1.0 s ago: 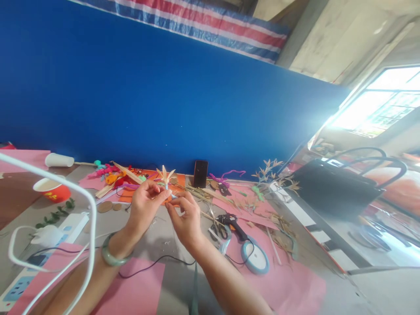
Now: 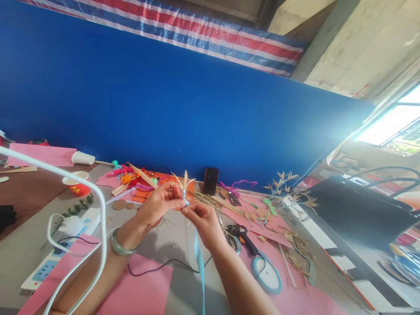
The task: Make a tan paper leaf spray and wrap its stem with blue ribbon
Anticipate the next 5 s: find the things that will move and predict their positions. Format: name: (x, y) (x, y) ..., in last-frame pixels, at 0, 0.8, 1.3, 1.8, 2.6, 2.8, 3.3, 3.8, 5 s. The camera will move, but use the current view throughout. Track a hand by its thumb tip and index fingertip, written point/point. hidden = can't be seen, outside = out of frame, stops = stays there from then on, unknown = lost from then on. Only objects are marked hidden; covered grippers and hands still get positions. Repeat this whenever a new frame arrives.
tan paper leaf spray on wire stem: (184, 187) (183, 190) (184, 192) (183, 191) (185, 188) (188, 191) (194, 191) (198, 191) (186, 193)
light blue ribbon: (199, 255) (205, 260) (208, 263) (200, 261) (205, 262) (204, 263) (204, 261) (202, 260) (209, 269)
left hand: (186, 203)/(178, 196) (189, 201)/(184, 200) (188, 204)/(186, 202) (186, 202)/(186, 198) (184, 201)/(184, 195) (184, 202)/(184, 191) (188, 203)/(182, 193) (192, 204)/(189, 199) (192, 205)/(187, 203)
right hand: (182, 208)/(186, 216) (190, 201)/(192, 207) (191, 204)/(195, 210) (186, 200)/(189, 206) (185, 199)/(189, 201) (184, 196)/(191, 199) (187, 196)/(192, 200) (190, 197)/(193, 200) (191, 206)/(197, 213)

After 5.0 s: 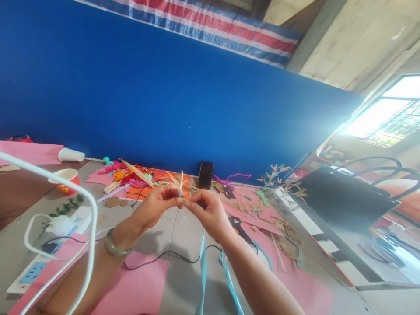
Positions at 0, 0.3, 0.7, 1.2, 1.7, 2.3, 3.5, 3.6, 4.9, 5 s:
tan paper leaf spray on wire stem: (180, 187) (179, 189) (179, 189) (189, 189) (192, 191) (197, 191) (193, 187) (193, 187) stops

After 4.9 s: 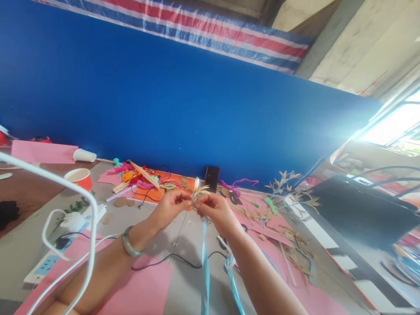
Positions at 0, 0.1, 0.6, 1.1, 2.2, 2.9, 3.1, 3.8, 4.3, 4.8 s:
tan paper leaf spray on wire stem: (197, 191) (196, 191) (195, 188) (188, 189) (191, 185) (189, 187) (189, 188) (191, 188) (186, 185) (185, 186)
light blue ribbon: (205, 261) (205, 261) (206, 263) (210, 264) (211, 265) (212, 266) (211, 265) (202, 266) (209, 269) (210, 269)
right hand: (193, 203)/(199, 206) (193, 203)/(199, 206) (192, 203)/(199, 206) (193, 204)/(200, 209) (196, 200)/(202, 206) (196, 201)/(202, 206) (196, 202)/(202, 207) (198, 206)/(205, 207) (189, 200)/(193, 204) (190, 202)/(188, 205)

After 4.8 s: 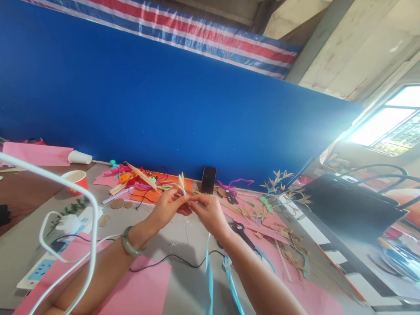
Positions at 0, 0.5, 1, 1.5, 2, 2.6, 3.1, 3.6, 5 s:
tan paper leaf spray on wire stem: (183, 186) (179, 181) (172, 182) (175, 187) (179, 186) stops
light blue ribbon: (209, 266) (207, 256) (206, 256) (206, 254) (206, 256) (202, 260) stops
left hand: (192, 194)/(186, 198) (188, 191)/(183, 196) (185, 191)/(178, 196) (178, 197)/(184, 199) (185, 196)/(176, 201) (185, 194)/(178, 199) (184, 196)/(180, 198) (185, 201)/(181, 202) (184, 197)/(188, 197)
right hand: (188, 201)/(186, 204) (185, 194)/(189, 200) (180, 195)/(186, 203) (179, 206)/(187, 207) (177, 202)/(187, 207) (177, 204)/(185, 206) (176, 205)/(185, 204) (181, 204)/(189, 206) (181, 204)/(189, 207)

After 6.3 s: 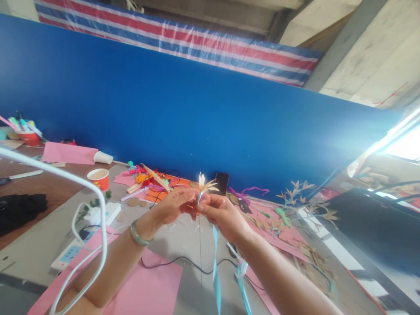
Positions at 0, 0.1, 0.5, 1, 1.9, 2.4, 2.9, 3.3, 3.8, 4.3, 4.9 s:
tan paper leaf spray on wire stem: (203, 188) (204, 188) (203, 191) (197, 185) (195, 185) (199, 189) (195, 184) (196, 186) (198, 183) (205, 183) (212, 188)
left hand: (197, 194)/(199, 205) (197, 199)/(201, 208) (197, 206)/(199, 213) (201, 202)/(194, 206) (198, 198)/(201, 204) (201, 201)/(192, 204) (200, 196)/(192, 203) (200, 200)/(201, 202) (201, 194)/(202, 202) (206, 210)/(203, 200) (209, 206)/(207, 202)
right hand: (196, 204)/(203, 209) (197, 206)/(204, 210) (196, 211)/(204, 211) (195, 203)/(201, 210) (195, 205)/(203, 210) (192, 206)/(198, 212) (193, 204)/(198, 211) (195, 206)/(201, 213) (196, 202)/(203, 210) (204, 200)/(210, 206) (206, 202)/(213, 209)

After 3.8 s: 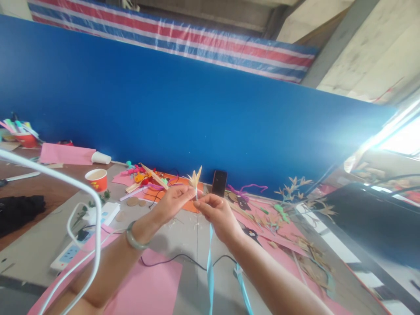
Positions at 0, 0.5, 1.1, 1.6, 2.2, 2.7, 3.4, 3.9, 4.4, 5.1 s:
tan paper leaf spray on wire stem: (196, 181) (203, 181) (210, 186) (209, 188) (205, 185) (209, 186) (204, 185) (204, 184) (206, 184) (207, 182)
light blue ribbon: (210, 262) (213, 262) (216, 262) (216, 268) (223, 266) (212, 261) (212, 255) (210, 255) (209, 258) (206, 258)
small tan paper leaf cluster: hidden hidden hidden hidden hidden hidden hidden (228, 208) (211, 198) (210, 193)
left hand: (199, 191)/(200, 200) (204, 207)/(201, 198) (207, 203)/(206, 200) (205, 203)/(204, 203) (196, 198)/(198, 198) (204, 202)/(201, 204) (203, 199)/(201, 202) (204, 199)/(203, 203) stops
right hand: (194, 199)/(201, 207) (202, 197)/(208, 204) (204, 199)/(211, 206) (203, 201)/(206, 206) (206, 206)/(204, 209) (259, 225)/(258, 227) (271, 230)/(272, 230) (218, 218)/(219, 223) (202, 208)/(204, 212) (202, 203)/(207, 204)

